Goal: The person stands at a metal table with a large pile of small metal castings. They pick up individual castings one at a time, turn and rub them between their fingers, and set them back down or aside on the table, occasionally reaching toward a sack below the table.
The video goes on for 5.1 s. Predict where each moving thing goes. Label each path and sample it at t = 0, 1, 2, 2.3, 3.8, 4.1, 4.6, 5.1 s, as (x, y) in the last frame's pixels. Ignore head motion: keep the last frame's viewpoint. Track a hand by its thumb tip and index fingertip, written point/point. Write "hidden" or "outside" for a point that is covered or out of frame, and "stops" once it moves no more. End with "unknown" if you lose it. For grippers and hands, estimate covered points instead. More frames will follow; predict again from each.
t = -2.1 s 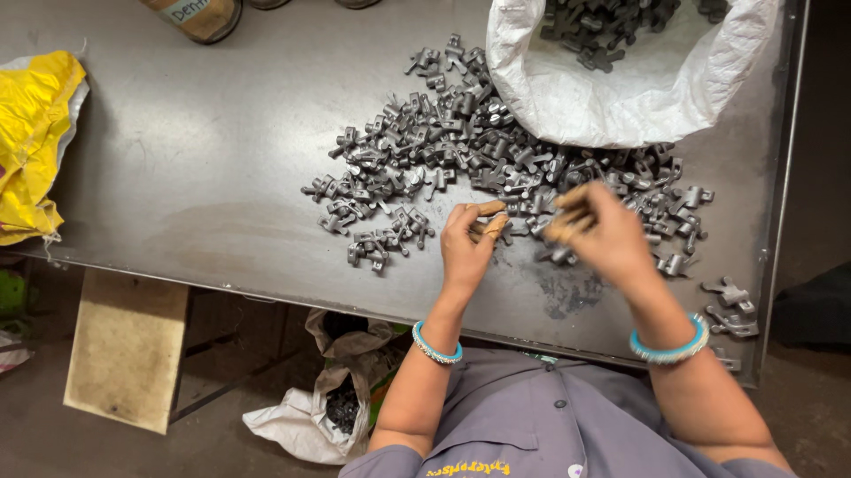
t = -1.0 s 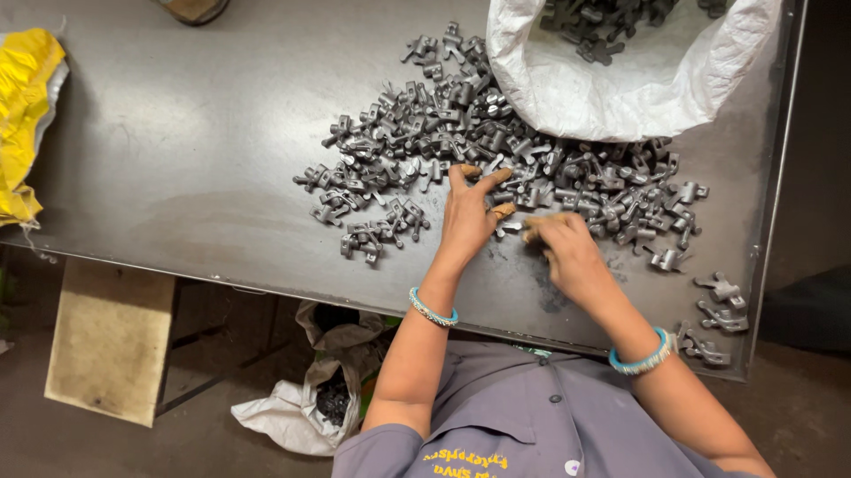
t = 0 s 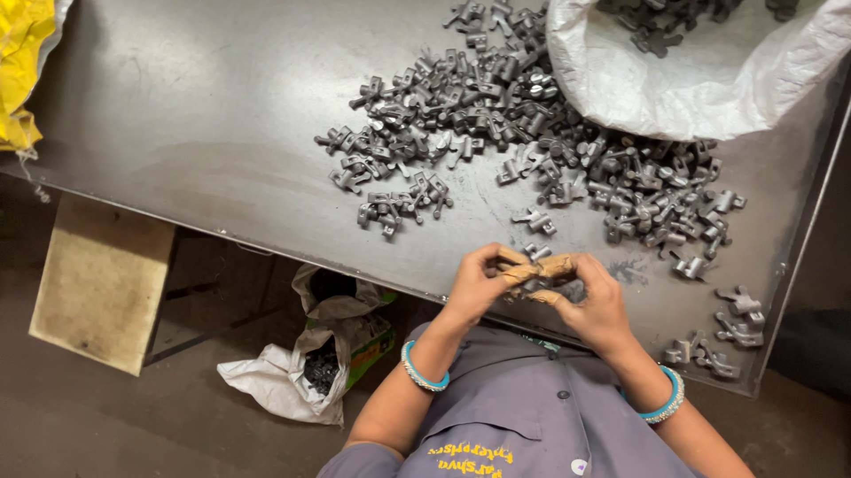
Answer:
small grey metal casting: (529, 281) (299, 267) hidden hidden hidden hidden hidden hidden
small grey metal casting: (533, 222) (533, 222) (533, 222) (536, 243) hidden hidden hidden hidden
small grey metal casting: hidden hidden hidden hidden hidden (542, 227) (560, 255) (552, 257)
left hand: (524, 270)/(525, 257) (290, 248)/(277, 246) (525, 213)/(524, 176) (506, 198)/(546, 153) (511, 243)/(510, 234) (503, 221)/(520, 189) (526, 263)/(537, 231) (527, 269)/(537, 251)
right hand: (539, 290)/(557, 266) (565, 241)/(579, 223) (611, 193)/(638, 155) (518, 263)/(530, 229) (574, 228)/(582, 209) (536, 241)/(546, 206) (576, 268)/(585, 244) (575, 261)/(574, 254)

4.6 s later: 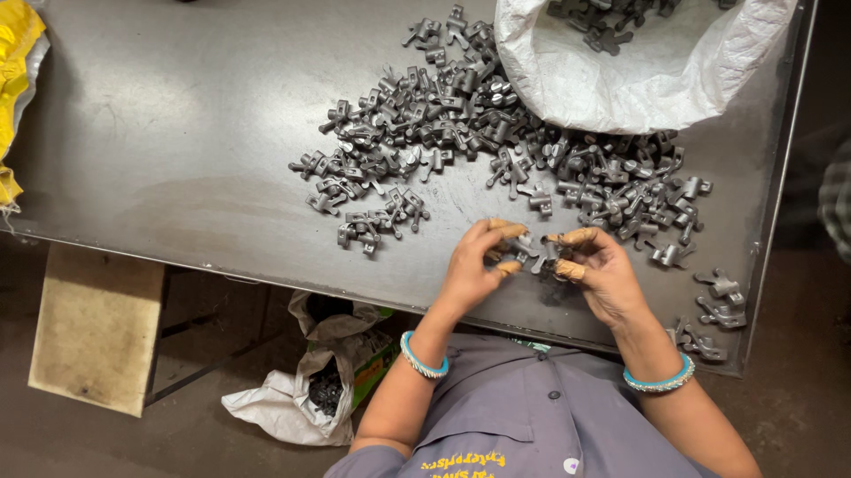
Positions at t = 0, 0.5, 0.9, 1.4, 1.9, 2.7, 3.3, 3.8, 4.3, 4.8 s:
small grey metal casting: (545, 254) (538, 257) (642, 3) hidden hidden hidden hidden hidden hidden hidden
small grey metal casting: hidden hidden hidden hidden (505, 200) (505, 200) (505, 200) (505, 200) (513, 223) (546, 250)
small grey metal casting: hidden hidden hidden hidden hidden (523, 244) (537, 254) (601, 37) hidden hidden
left hand: (512, 265)/(518, 233) (515, 271)/(523, 252) (506, 212)/(507, 184) (508, 194)/(521, 170) (496, 236)/(498, 215) (490, 243)/(490, 212) (514, 256)/(513, 241) (397, 243)/(369, 207) (412, 247)/(401, 205) (496, 247)/(483, 207)
right hand: (562, 265)/(569, 241) (560, 259)/(559, 252) (545, 208)/(568, 174) (547, 240)/(560, 220) (559, 253)/(548, 243) (540, 246)/(541, 229) (562, 247)/(536, 247) (536, 189)/(537, 149) (525, 235)/(517, 209) (564, 248)/(552, 235)

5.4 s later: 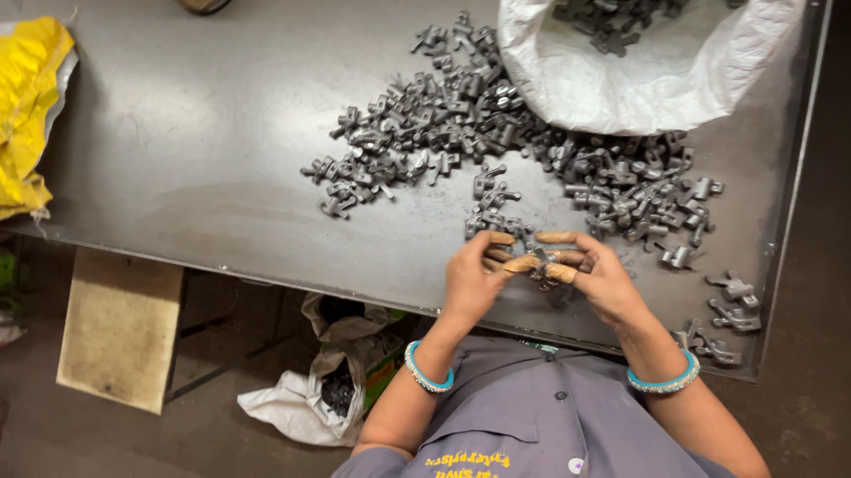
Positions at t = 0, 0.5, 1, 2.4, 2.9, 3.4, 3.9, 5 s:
small grey metal casting: (535, 262) (381, 259) (296, 336) hidden hidden hidden hidden hidden
left hand: (521, 260)/(506, 247) (366, 257)/(363, 258) (273, 324)/(273, 334) (490, 258)/(492, 251) (489, 270)/(466, 217) (514, 267)/(507, 226) (527, 269)/(529, 251) (523, 272)/(518, 233)
right hand: (554, 268)/(547, 245) (538, 278)/(535, 252) (561, 261)/(555, 258) (547, 250)/(548, 232) (493, 236)/(496, 209) (555, 267)/(556, 238) (565, 259)/(563, 254) (566, 264)/(573, 239)

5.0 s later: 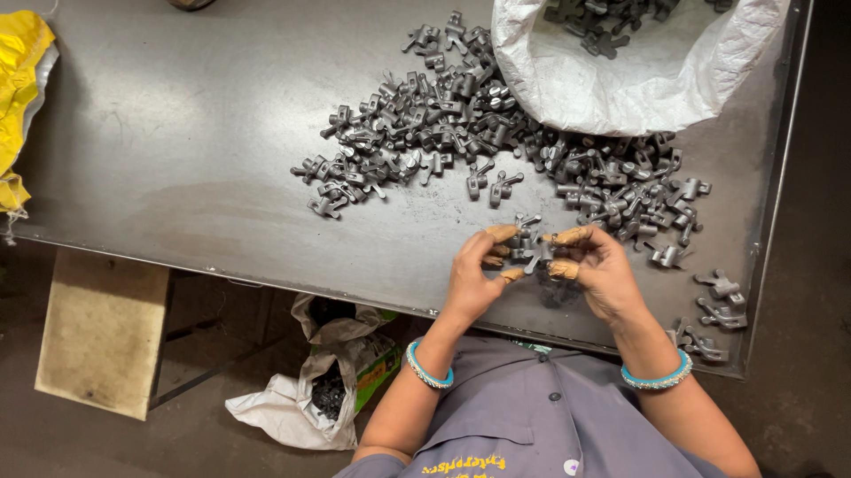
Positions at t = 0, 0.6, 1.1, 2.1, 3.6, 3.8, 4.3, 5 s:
small grey metal casting: (537, 251) (543, 259) (541, 264) (442, 261) hidden hidden hidden hidden
small grey metal casting: hidden hidden hidden (540, 242) (556, 257) (544, 258) (537, 258) (549, 268)
left hand: (516, 271)/(510, 233) (518, 274)/(518, 250) (518, 270)/(514, 257) (431, 266)/(419, 262) (534, 252)/(537, 232) (525, 250)/(528, 233) (516, 246)/(517, 227) (534, 255)/(540, 248)
right hand: (558, 263)/(564, 239) (564, 257)/(567, 249) (551, 272)/(561, 252) (529, 260)/(553, 233) (578, 258)/(570, 248) (574, 253)/(568, 250) (559, 268)/(563, 238) (561, 285)/(582, 247)

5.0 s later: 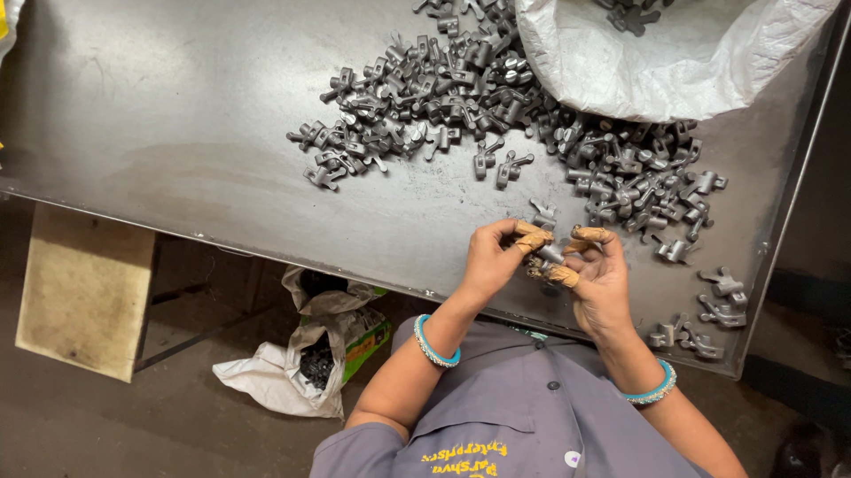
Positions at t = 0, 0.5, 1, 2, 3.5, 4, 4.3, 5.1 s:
small grey metal casting: (484, 159) (484, 159) (488, 173) (472, 221) hidden hidden hidden hidden
small grey metal casting: (509, 167) (509, 167) (510, 189) (527, 219) hidden hidden hidden hidden
small grey metal casting: hidden hidden hidden hidden (530, 221) (553, 243) (557, 246) hidden
bunch of grey metal castings: hidden hidden (339, 155) (339, 155) (365, 160) (456, 199) (519, 214) (521, 225)
left hand: (534, 240)/(540, 233) (502, 207)/(494, 177) (505, 223)/(517, 172) (487, 254)/(491, 218) (372, 205)/(359, 134) (467, 241)/(433, 180) (513, 245)/(493, 190) (364, 140)/(322, 113)
right hand: (559, 272)/(584, 235) (584, 229)/(592, 199) (533, 235)/(549, 216) (507, 233)/(541, 205) (514, 233)/(536, 207) (570, 247)/(568, 231) (578, 245)/(566, 235) (551, 244)/(556, 226)

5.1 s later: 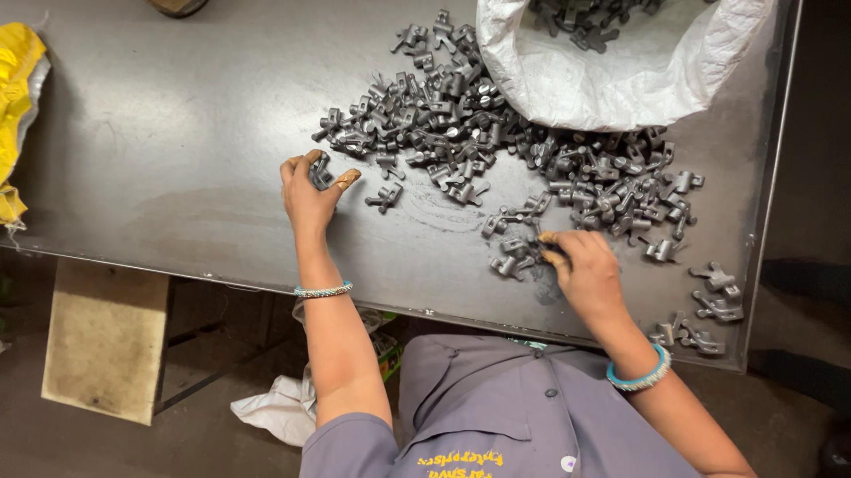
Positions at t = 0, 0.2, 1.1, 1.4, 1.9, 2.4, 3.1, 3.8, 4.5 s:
small grey metal casting: (319, 171) (349, 188) (421, 201) (421, 201) hidden hidden hidden hidden hidden
small grey metal casting: (545, 248) (560, 256) (542, 253) (533, 252) (323, 278) hidden hidden hidden hidden
small grey metal casting: hidden hidden hidden hidden hidden (575, 202) (552, 260) (519, 263) (543, 255)
left hand: (358, 172)/(318, 151) (378, 187)/(349, 170) (515, 251)/(520, 232) (512, 249)/(514, 235) (306, 278)/(298, 277) (258, 326)/(244, 330) (522, 254)/(524, 236) (503, 290)/(490, 251) (523, 266)/(527, 251)
right hand: (547, 254)/(549, 236) (555, 274)/(561, 245) (564, 252)/(553, 245) (554, 252)/(548, 243) (559, 220)/(544, 190) (563, 214)/(582, 199) (573, 249)/(556, 249) (537, 270)/(525, 242) (561, 260)/(561, 253)

